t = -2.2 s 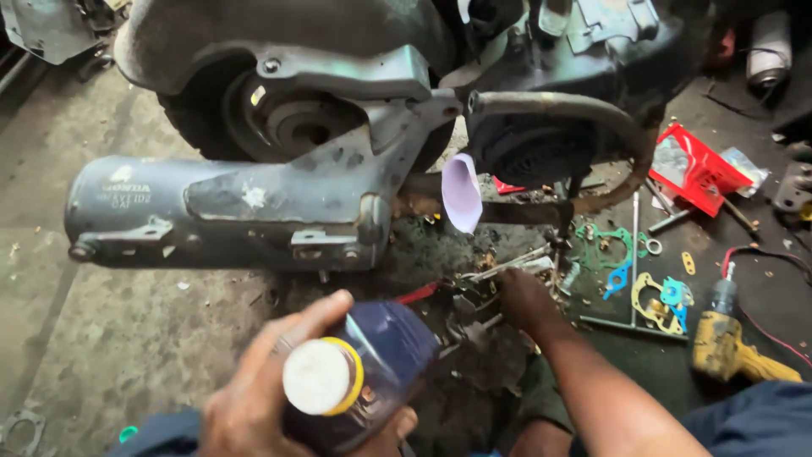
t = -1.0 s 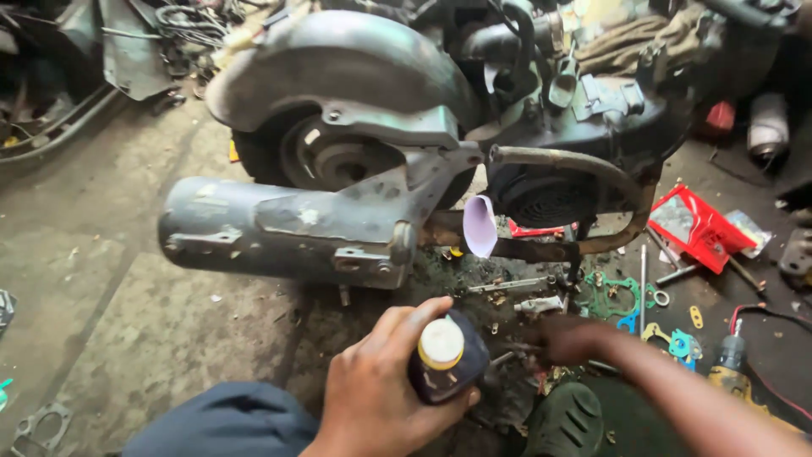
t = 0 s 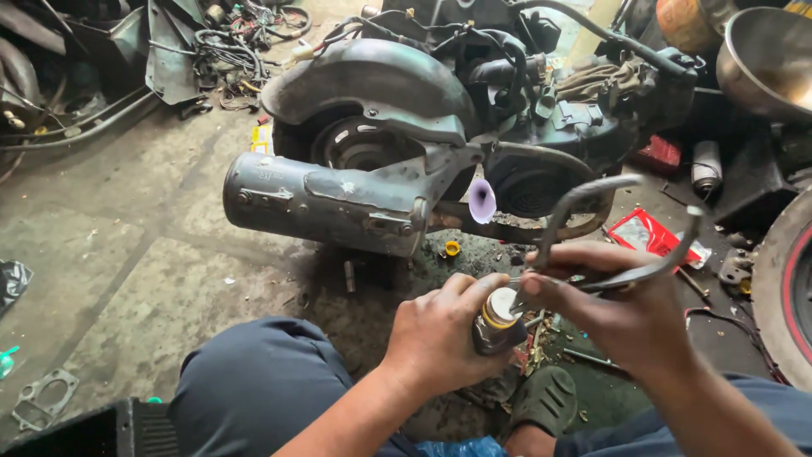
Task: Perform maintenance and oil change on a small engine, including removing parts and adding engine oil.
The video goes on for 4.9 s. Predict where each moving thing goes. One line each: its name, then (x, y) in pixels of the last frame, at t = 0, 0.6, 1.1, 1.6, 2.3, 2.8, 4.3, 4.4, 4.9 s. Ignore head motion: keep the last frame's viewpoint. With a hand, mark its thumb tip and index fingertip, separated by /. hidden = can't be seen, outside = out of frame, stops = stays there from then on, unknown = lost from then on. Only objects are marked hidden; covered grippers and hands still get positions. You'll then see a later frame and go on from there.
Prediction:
engine oil bottle with yellow label: (500, 325) (502, 330) (501, 335) (498, 329) (561, 307) (535, 318) (503, 335) (497, 334) (509, 323)
left hand: (512, 360)/(504, 279) (519, 366)/(509, 282) (517, 368)/(508, 285) (514, 362)/(503, 280) (621, 346)/(559, 254) (558, 267)/(545, 244) (539, 289)/(533, 277) (528, 288)/(524, 279) (573, 279)/(539, 260)
right hand: (547, 285)/(550, 262) (543, 284)/(550, 259) (547, 288)/(550, 261) (583, 327)/(588, 308) (604, 333)/(522, 283) (571, 321)/(508, 291) (518, 317)/(471, 322) (528, 312)/(473, 324) (553, 302)/(489, 301)

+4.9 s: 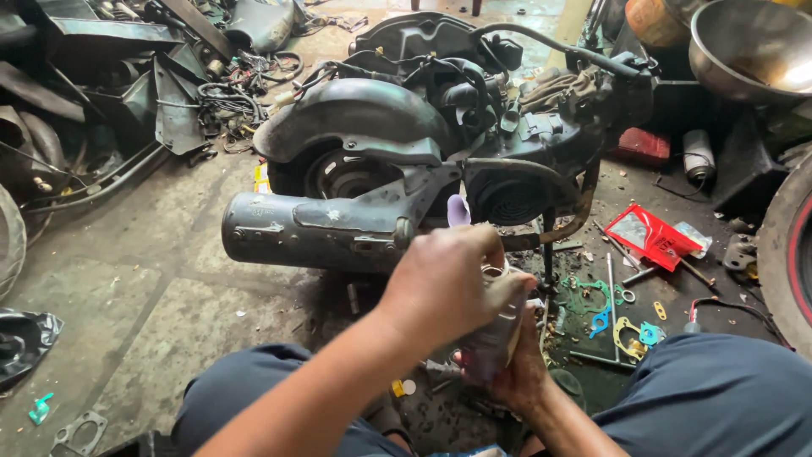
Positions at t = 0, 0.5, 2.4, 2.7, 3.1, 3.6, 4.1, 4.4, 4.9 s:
engine oil bottle with yellow label: (492, 328) (504, 321) hidden hidden hidden (518, 317) (538, 331) (542, 326) (532, 324)
pale purple paper funnel: (458, 212) (458, 212) (458, 212) (459, 197) (461, 204) (459, 206) (456, 193) (460, 198) (471, 209)
left hand: (522, 279)/(491, 264) (512, 272)/(500, 268) (444, 236)/(441, 174) (451, 219)/(453, 171) (451, 221)/(477, 186) (449, 227)/(478, 182) (448, 220)/(470, 178) (455, 222)/(476, 175) (456, 226)/(477, 188)
right hand: (532, 303)/(472, 308) (546, 306)/(489, 300) unknown

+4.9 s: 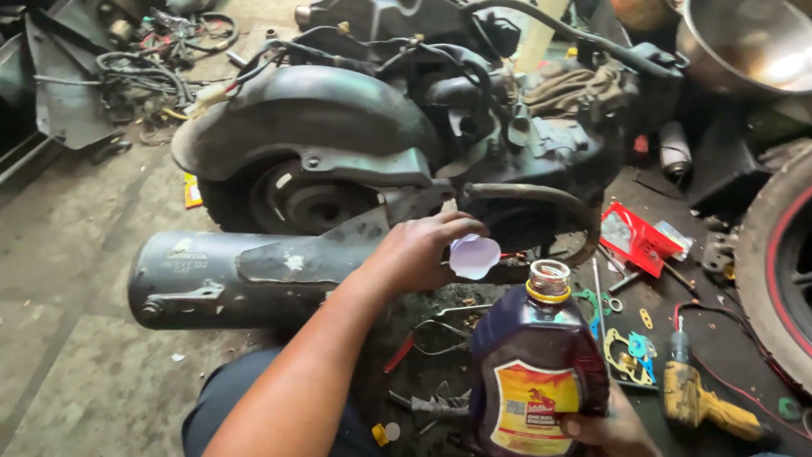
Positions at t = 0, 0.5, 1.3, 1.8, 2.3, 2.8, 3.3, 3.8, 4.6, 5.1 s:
engine oil bottle with yellow label: (538, 374) (540, 346) (532, 327) (549, 314) (552, 314) (562, 316) (565, 320) (573, 318) (573, 316) (570, 322)
pale purple paper funnel: (473, 256) (468, 248) (462, 240) (469, 234) (468, 237) stops
left hand: (455, 276)/(481, 233) (458, 269)/(476, 226) (463, 255)/(470, 207) (466, 255)/(471, 215) (463, 258)/(473, 216) stops
right hand: (568, 427)/(554, 357) (579, 372)/(542, 336) (568, 351)/(536, 313) (590, 333)/(557, 305) (593, 330)/(560, 297) (603, 328)/(566, 307) (608, 330)/(572, 301) (620, 323)/(581, 314) (622, 322)/(585, 312) (619, 324)/(576, 312)

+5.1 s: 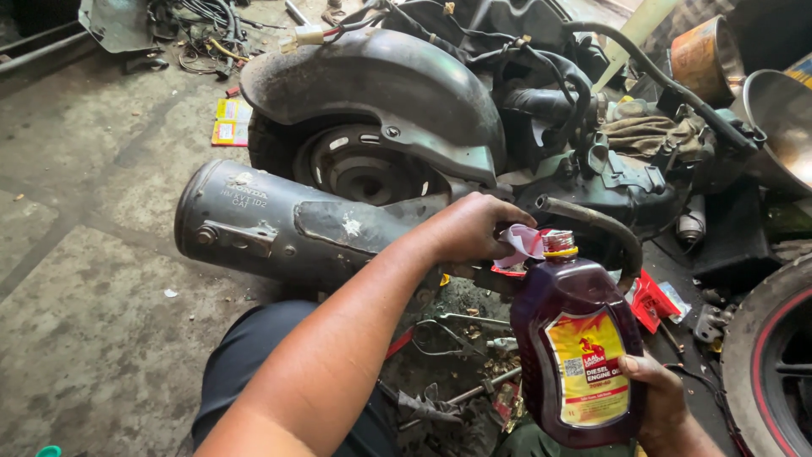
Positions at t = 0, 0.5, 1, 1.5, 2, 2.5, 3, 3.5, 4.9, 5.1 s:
right hand: (629, 361)/(585, 340) (630, 361)/(585, 351) (632, 360)/(590, 354) (635, 361)/(589, 357) (634, 360)/(590, 356) (636, 361)/(591, 358) (637, 361)/(595, 357) (631, 360)/(587, 354) stops

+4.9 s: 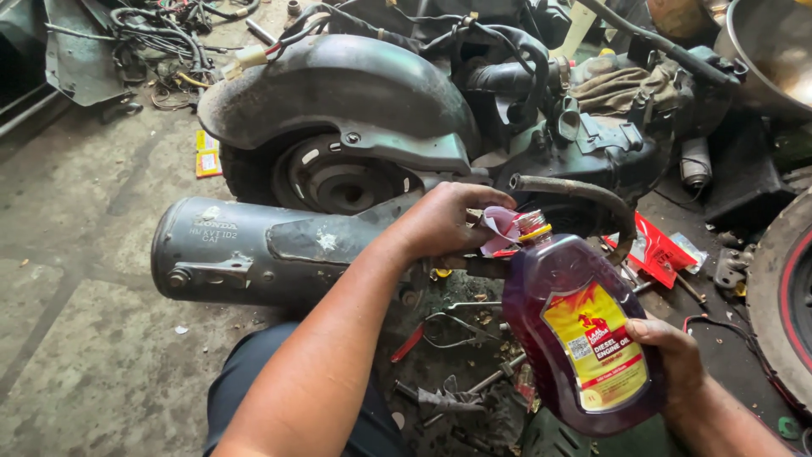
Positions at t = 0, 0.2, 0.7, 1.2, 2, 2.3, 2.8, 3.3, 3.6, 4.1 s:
engine oil bottle with yellow label: (584, 330) (585, 328) (588, 329) (589, 331) (592, 331) (593, 331) (596, 334) (596, 336) (596, 336) (602, 332)
right hand: (636, 326)/(590, 321) (638, 325)/(592, 321) (641, 324)/(595, 325) (643, 325)/(598, 322) (646, 323)/(595, 317) (647, 321)/(599, 317) (650, 323)/(598, 323) (651, 322)/(595, 325) (651, 325)/(596, 327) (658, 319)/(605, 321)

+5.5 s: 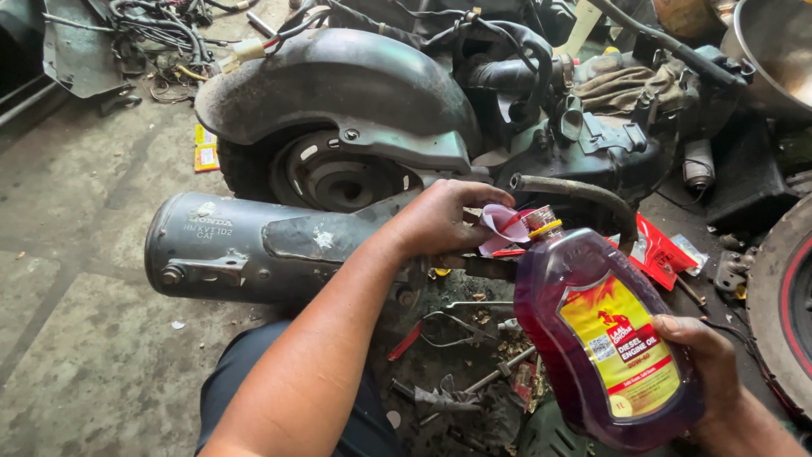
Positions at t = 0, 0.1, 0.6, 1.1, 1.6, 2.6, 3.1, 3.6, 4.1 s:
right hand: (662, 320)/(609, 324) (663, 320)/(612, 324) (666, 320)/(616, 324) (668, 322)/(611, 326) (660, 321)/(610, 325) (655, 324)/(596, 328) (671, 328)/(645, 328) (676, 330)/(649, 328) (683, 332)/(667, 328)

